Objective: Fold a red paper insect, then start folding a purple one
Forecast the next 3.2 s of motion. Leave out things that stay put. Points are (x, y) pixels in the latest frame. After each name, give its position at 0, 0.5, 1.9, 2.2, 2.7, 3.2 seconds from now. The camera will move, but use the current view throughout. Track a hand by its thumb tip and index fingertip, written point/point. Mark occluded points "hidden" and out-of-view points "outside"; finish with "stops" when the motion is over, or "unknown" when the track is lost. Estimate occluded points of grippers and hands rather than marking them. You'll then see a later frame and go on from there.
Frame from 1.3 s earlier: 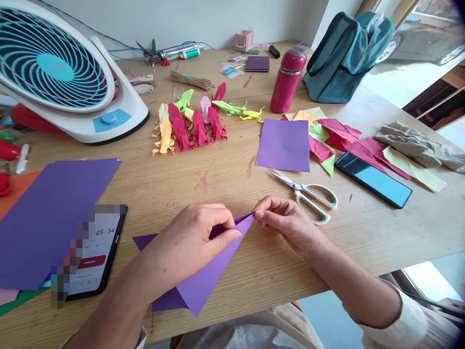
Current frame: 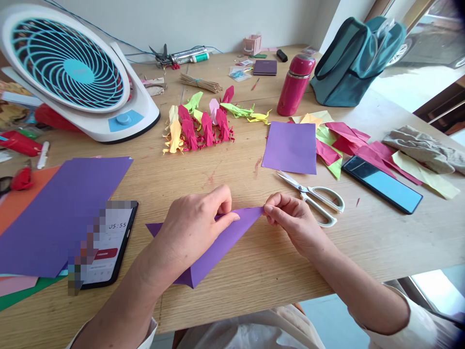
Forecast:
partly folded purple paper: (206, 248) (206, 247) (202, 257) (203, 259) (208, 258) (212, 247)
left hand: (232, 215)/(225, 215) (232, 214)/(234, 216) (229, 220)/(225, 230) (231, 222)/(227, 232) (236, 225)/(232, 234) (219, 229)/(213, 230)
right hand: (263, 206)/(268, 214) (263, 205)/(268, 213) (257, 213)/(262, 217) (253, 217)/(258, 223) (248, 224)/(252, 230) (254, 216)/(260, 224)

